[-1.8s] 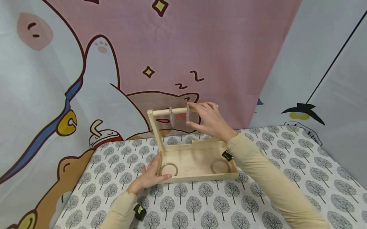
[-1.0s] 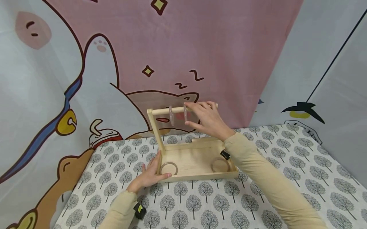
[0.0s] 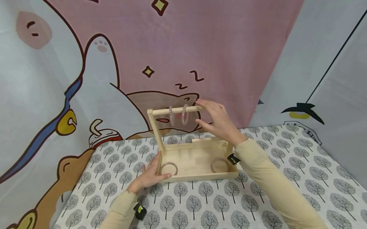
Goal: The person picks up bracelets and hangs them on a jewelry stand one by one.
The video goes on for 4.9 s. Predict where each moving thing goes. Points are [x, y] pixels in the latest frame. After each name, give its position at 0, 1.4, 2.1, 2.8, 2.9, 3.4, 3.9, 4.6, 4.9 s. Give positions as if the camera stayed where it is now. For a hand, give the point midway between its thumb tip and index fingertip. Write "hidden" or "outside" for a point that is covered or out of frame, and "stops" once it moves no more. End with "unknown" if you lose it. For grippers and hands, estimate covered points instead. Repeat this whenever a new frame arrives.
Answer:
translucent pink bangle: [169, 169] [169, 169] [169, 169] [169, 169] [169, 169] [173, 166] [175, 165] [179, 163] [179, 163]
left hand: [169, 163] [172, 162] [176, 167] [179, 165] [179, 165] [182, 165] [184, 164] stops
right hand: [200, 111] [232, 127] [238, 138] [234, 153] [234, 154] [232, 159] stops

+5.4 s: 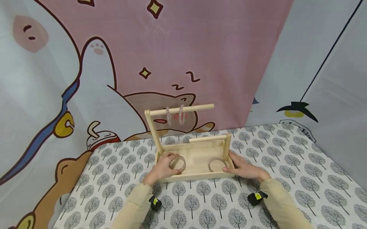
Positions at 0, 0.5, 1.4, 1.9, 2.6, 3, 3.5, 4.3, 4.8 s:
translucent pink bangle: [178, 163] [178, 161] [183, 155] [186, 148] [194, 146] [197, 144] [202, 143] [212, 141] [214, 142]
left hand: [184, 164] [184, 160] [189, 153] [192, 148] [199, 145] [203, 144] [208, 142] [218, 140] [220, 140]

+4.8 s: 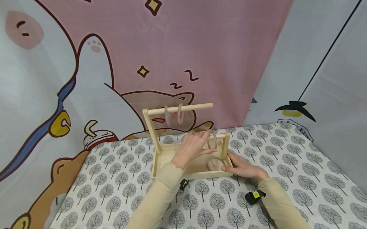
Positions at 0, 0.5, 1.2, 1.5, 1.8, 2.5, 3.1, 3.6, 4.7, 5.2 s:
translucent pink bangle: [216, 165] [216, 165] [216, 165] [216, 165] [216, 165] [216, 165] [216, 165] [216, 165] [214, 164] [204, 163]
left hand: [219, 140] [219, 140] [219, 139] [210, 136] [198, 135] [193, 151] [209, 158] [213, 159] [218, 164] [207, 162]

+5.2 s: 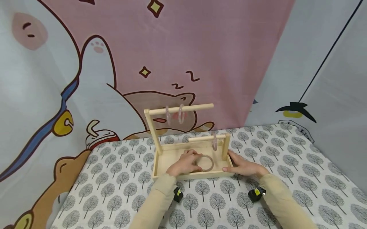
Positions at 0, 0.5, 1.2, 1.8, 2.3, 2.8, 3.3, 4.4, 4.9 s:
translucent pink bangle: [205, 163] [194, 164] [186, 163] [183, 162] [182, 160] [183, 154] [183, 151] [189, 143] [195, 141]
left hand: [207, 162] [196, 163] [193, 163] [190, 163] [189, 159] [189, 153] [188, 149] [194, 142] [200, 140]

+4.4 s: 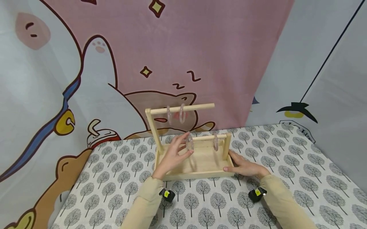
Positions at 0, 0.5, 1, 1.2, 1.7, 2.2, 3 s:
translucent pink bangle: [190, 143] [196, 141] [201, 141] stops
left hand: [195, 142] [201, 140] [205, 139] [207, 140] [208, 140] [209, 140] [194, 144]

